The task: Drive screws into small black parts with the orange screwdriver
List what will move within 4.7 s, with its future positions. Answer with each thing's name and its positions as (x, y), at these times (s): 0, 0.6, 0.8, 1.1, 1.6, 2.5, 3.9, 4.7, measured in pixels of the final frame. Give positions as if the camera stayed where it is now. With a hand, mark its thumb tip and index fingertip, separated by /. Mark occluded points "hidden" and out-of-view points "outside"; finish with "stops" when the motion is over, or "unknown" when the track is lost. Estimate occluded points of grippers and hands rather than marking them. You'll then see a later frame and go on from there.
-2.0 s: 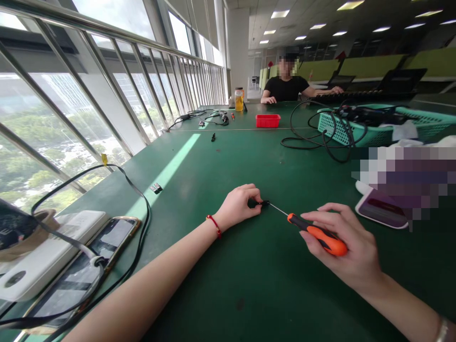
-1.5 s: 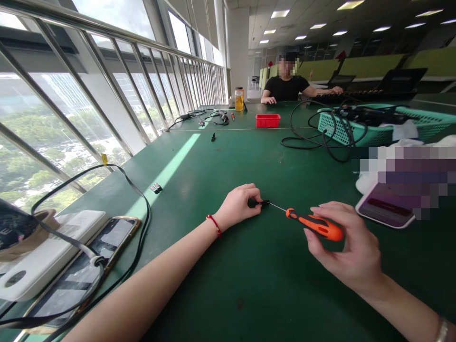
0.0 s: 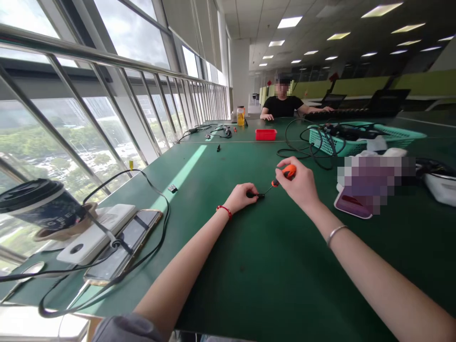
orange and black screwdriver: (282, 177) (283, 170) (281, 174) (288, 174) (270, 193) (268, 196) (272, 198) (284, 191)
right hand: (277, 171)/(279, 169) (282, 169)/(281, 167) (274, 170)/(277, 175) (277, 178)/(278, 185) (265, 200)/(264, 196) (265, 200)/(263, 198) (268, 205)/(265, 200) (276, 193)/(273, 191)

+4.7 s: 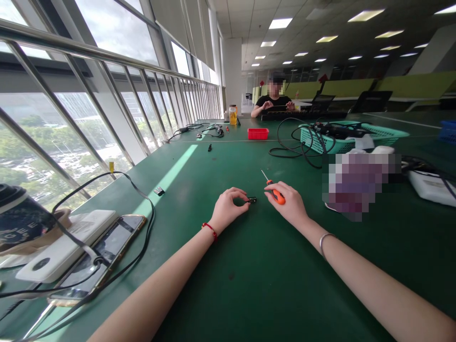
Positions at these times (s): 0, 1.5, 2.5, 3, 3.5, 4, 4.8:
orange and black screwdriver: (276, 193) (271, 197) (269, 199) (267, 199) (266, 202) (266, 202) (270, 200)
small black part: (251, 200) (178, 204) (181, 203) (221, 204) (250, 203) stops
left hand: (248, 205)/(248, 204) (180, 207)/(176, 208) (182, 204)/(177, 206) (221, 206)/(219, 207) (253, 206)/(255, 207) stops
right hand: (267, 195)/(265, 193) (266, 200)/(263, 199) (264, 202)/(261, 203) (262, 202)/(257, 201) (262, 206)/(258, 204) (260, 205)/(258, 205) (264, 205)/(262, 202)

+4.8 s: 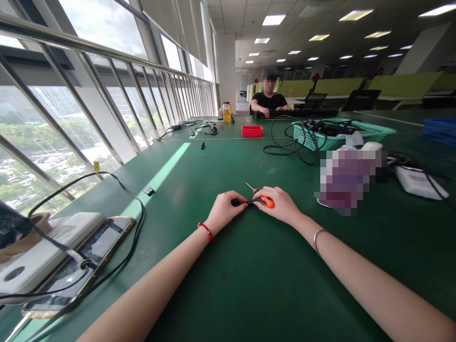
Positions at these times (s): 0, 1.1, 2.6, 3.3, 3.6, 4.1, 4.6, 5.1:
orange and black screwdriver: (263, 199) (261, 200) (286, 186) (277, 191) (284, 187) stops
right hand: (257, 204)/(254, 201) (255, 206)/(253, 203) (277, 180)/(279, 186) (269, 187)/(272, 194) (275, 183)/(278, 190) stops

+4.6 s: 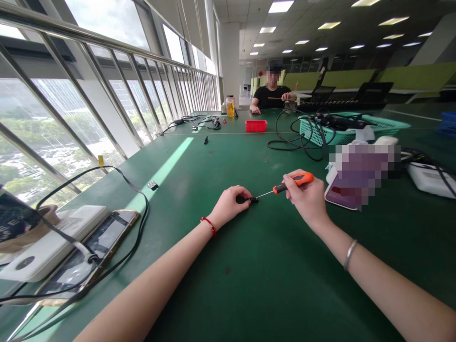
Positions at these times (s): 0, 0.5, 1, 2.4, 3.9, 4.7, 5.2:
orange and black screwdriver: (291, 183) (291, 183) (295, 181) (278, 182) (262, 177) stops
right hand: (283, 177)/(284, 184) (283, 176)/(284, 184) (288, 173)/(288, 181) (271, 170)/(272, 185) (251, 177)/(257, 178) (251, 176)/(260, 167) (249, 172)/(261, 172)

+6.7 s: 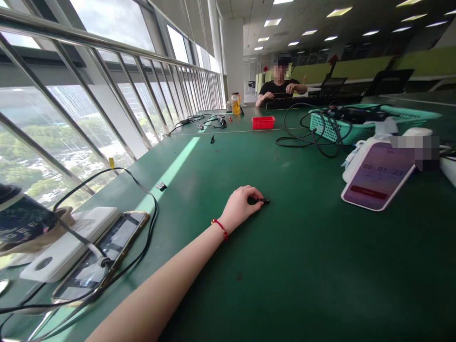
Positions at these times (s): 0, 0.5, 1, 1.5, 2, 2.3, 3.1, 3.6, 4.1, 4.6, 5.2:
orange and black screwdriver: hidden hidden (325, 157) (294, 170) (293, 171) (291, 175) (291, 176) (290, 175) (287, 171) (288, 170) (287, 173)

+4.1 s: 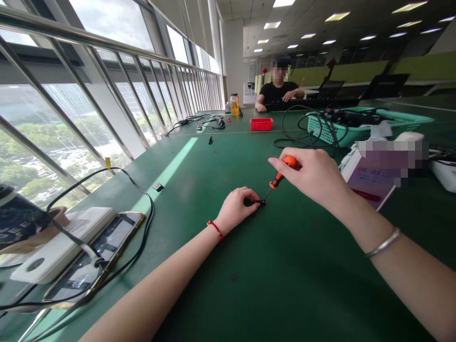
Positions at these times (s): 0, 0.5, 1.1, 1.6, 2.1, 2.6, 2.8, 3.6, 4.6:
orange and black screwdriver: (282, 173) (283, 172) (283, 176) (280, 172) (281, 175) (279, 174) (280, 172) (296, 187) (300, 195)
right hand: (274, 162)/(287, 173) (275, 170)/(279, 163) (267, 167)/(281, 174) (268, 167)/(282, 171) (268, 173)/(275, 173) (267, 175)/(273, 171) (262, 174)/(271, 167) (279, 186)/(287, 183) (283, 192)/(292, 199)

